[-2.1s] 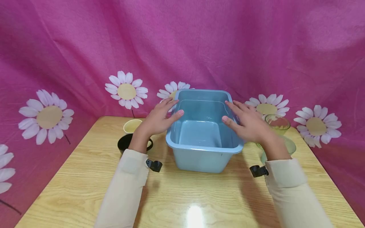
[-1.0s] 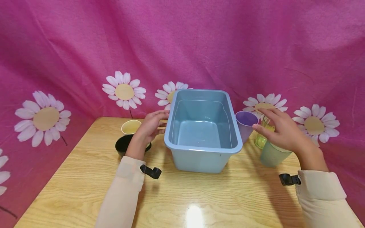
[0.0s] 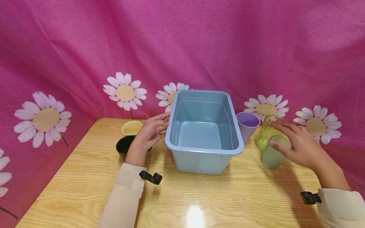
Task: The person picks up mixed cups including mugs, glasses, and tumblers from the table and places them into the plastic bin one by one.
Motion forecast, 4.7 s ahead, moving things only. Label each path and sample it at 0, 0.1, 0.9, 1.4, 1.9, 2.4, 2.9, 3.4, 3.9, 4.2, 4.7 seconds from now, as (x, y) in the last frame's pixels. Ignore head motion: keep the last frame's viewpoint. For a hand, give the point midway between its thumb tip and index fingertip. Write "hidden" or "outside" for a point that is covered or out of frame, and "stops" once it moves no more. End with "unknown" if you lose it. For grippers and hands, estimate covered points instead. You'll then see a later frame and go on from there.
translucent blue tumbler: (275, 153) (275, 153) (275, 153) (275, 153) (275, 154) (274, 154) (277, 150) (277, 146) (277, 139) (278, 133) (277, 126)
right hand: (269, 134) (270, 135) (269, 143) (269, 145) (269, 146) (268, 146) (269, 142) (270, 138) (270, 132) (271, 126) (270, 120)

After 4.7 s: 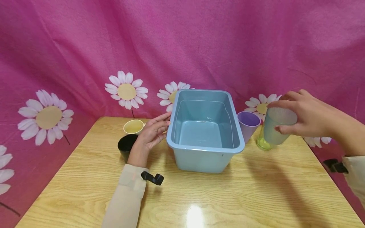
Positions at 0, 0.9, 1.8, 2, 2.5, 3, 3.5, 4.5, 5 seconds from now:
translucent blue tumbler: (279, 125) (268, 114) (240, 109) (234, 111) (221, 118) (215, 128) (212, 133) (211, 138) (212, 140)
right hand: (271, 120) (260, 110) (233, 106) (227, 108) (216, 115) (210, 124) (207, 132) (210, 139) (211, 140)

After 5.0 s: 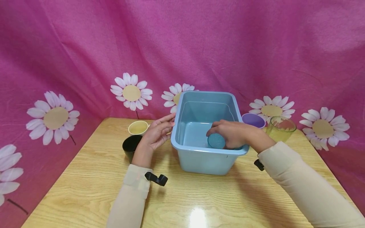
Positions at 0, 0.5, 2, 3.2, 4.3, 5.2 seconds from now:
right hand: (215, 142) (216, 140) (236, 115) (253, 110) (248, 118) (246, 123)

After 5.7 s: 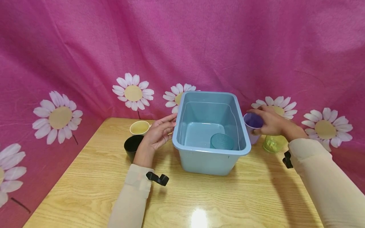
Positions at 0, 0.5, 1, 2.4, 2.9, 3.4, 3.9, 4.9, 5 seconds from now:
purple plastic cup: (253, 127) (254, 123) (258, 118) (265, 102) (263, 99) (257, 94) (247, 94) (230, 101) (229, 102)
right hand: (249, 122) (251, 118) (255, 113) (260, 99) (258, 95) (252, 92) (242, 94) (227, 101) (226, 103)

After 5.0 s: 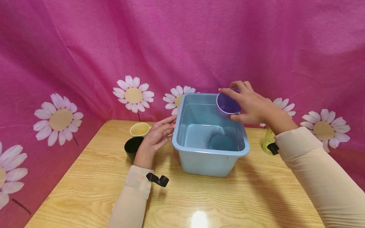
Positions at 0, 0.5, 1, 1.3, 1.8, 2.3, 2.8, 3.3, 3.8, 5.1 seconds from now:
purple plastic cup: (228, 103) (225, 110) (221, 117) (220, 118) (219, 121) (219, 124) (217, 126) (217, 127) (218, 128) (221, 127)
right hand: (225, 104) (222, 110) (219, 115) (218, 116) (217, 118) (217, 123) (216, 126) (217, 126) (218, 128) (219, 121)

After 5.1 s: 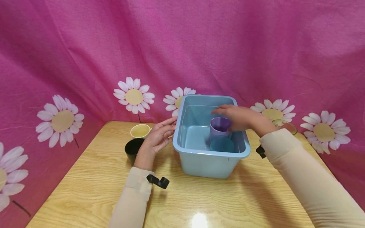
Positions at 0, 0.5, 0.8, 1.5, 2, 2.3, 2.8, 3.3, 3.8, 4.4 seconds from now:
right hand: (220, 123) (226, 115) (234, 110) (259, 112) (271, 117) (273, 119) (273, 124) (273, 127) stops

